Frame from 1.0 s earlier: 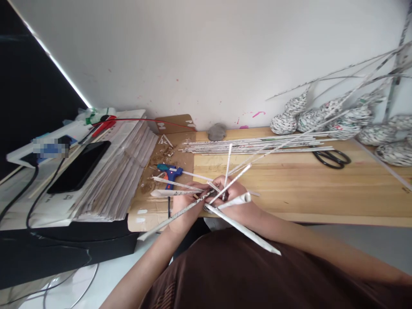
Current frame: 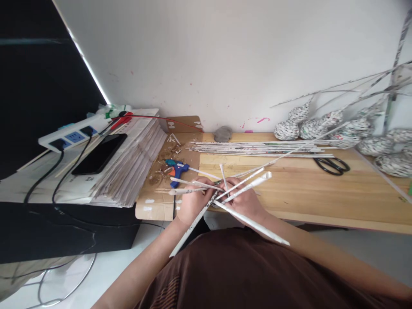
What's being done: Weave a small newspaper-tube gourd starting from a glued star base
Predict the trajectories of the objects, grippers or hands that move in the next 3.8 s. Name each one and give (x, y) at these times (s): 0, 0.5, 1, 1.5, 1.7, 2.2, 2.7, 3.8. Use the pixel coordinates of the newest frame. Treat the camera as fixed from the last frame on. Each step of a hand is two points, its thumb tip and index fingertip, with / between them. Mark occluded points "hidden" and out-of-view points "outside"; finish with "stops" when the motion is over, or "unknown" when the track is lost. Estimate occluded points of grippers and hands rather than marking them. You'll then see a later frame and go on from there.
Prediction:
left hand: (212, 186)/(213, 188) (215, 185)/(212, 189) (214, 185)/(214, 189) (213, 186)/(213, 186) (214, 187)/(214, 179) (213, 186)/(215, 186) (213, 186)/(217, 187) (213, 187)/(219, 189)
right hand: (223, 196)/(218, 194) (216, 195)/(217, 192) (223, 180)/(223, 183) (226, 185)/(225, 192) (223, 189)/(220, 194) (220, 188)/(217, 188) (224, 168)/(228, 164) (227, 178)/(226, 178)

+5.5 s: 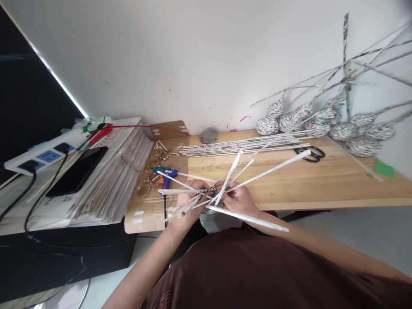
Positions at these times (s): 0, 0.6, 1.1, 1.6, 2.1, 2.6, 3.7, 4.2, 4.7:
right hand: (217, 192)/(217, 192) (217, 186)/(222, 181) (218, 190)/(221, 188) (224, 183)/(225, 183) (222, 187)/(220, 196) (213, 195)/(205, 194) (218, 186)/(218, 182) (216, 201)/(216, 188) (224, 185)/(219, 190)

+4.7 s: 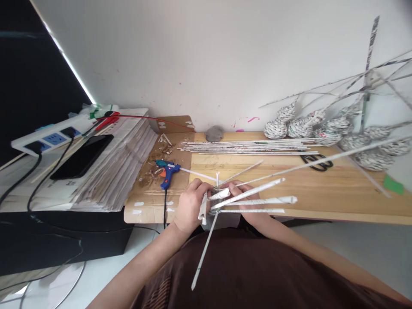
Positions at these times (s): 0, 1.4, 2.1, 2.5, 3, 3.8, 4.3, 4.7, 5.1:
left hand: (207, 192)/(212, 189) (209, 198)/(211, 196) (214, 194)/(217, 194) (214, 194)/(216, 197) (211, 196)/(211, 198) (211, 194)/(216, 193) (206, 190)/(210, 192) (205, 188)/(209, 188) (203, 189)/(209, 189)
right hand: (227, 186)/(221, 189) (224, 197)/(222, 196) (225, 197)/(222, 196) (224, 196)/(224, 197) (215, 188)/(221, 192) (222, 197)/(221, 195) (219, 194)/(220, 191) (216, 190)/(217, 195) (216, 193)/(211, 200)

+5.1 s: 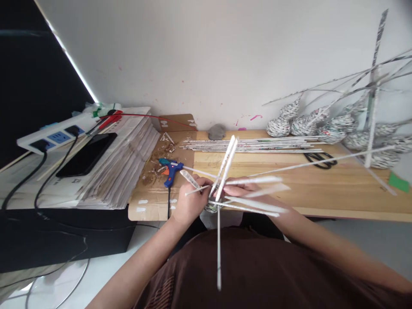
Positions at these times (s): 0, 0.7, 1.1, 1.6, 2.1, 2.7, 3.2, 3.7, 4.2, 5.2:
left hand: (207, 186)/(212, 186) (207, 187)/(212, 189) (207, 188)/(213, 188) (208, 188)/(211, 189) (209, 190)/(210, 192) (208, 190)/(210, 192) (210, 190)/(214, 192) (211, 190)/(218, 194) (210, 191)/(214, 192) (216, 192)/(221, 194)
right hand: (220, 190)/(215, 198) (224, 179)/(222, 178) (219, 190)/(218, 186) (220, 191)/(220, 187) (218, 190)/(218, 183) (220, 190)/(220, 191) (221, 188)/(222, 187) (220, 184)/(225, 185) (221, 195)/(219, 193) (224, 194)/(223, 196)

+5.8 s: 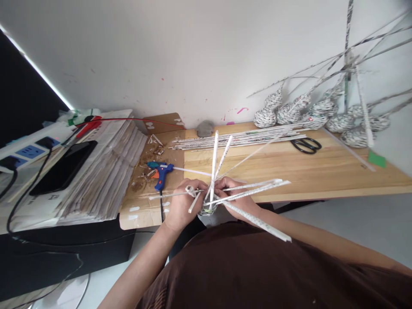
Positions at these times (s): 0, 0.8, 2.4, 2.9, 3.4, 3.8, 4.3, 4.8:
left hand: (204, 190)/(207, 192) (208, 190)/(213, 191) (202, 190)/(203, 190) (199, 190)/(202, 186) (200, 191)/(205, 188) (203, 190)/(208, 191) (200, 189)/(203, 189) (195, 199)/(206, 189)
right hand: (215, 190)/(216, 192) (217, 193)/(214, 195) (212, 194)/(209, 194) (215, 187)/(214, 187) (220, 185)/(221, 181) (223, 185)/(221, 180) (213, 193)/(209, 181) (213, 189)/(207, 187)

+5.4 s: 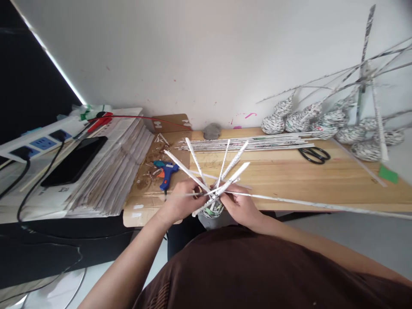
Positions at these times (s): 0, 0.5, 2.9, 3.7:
left hand: (209, 196)/(209, 193) (209, 193)/(206, 194) (207, 199)/(208, 194) (208, 200)/(208, 202)

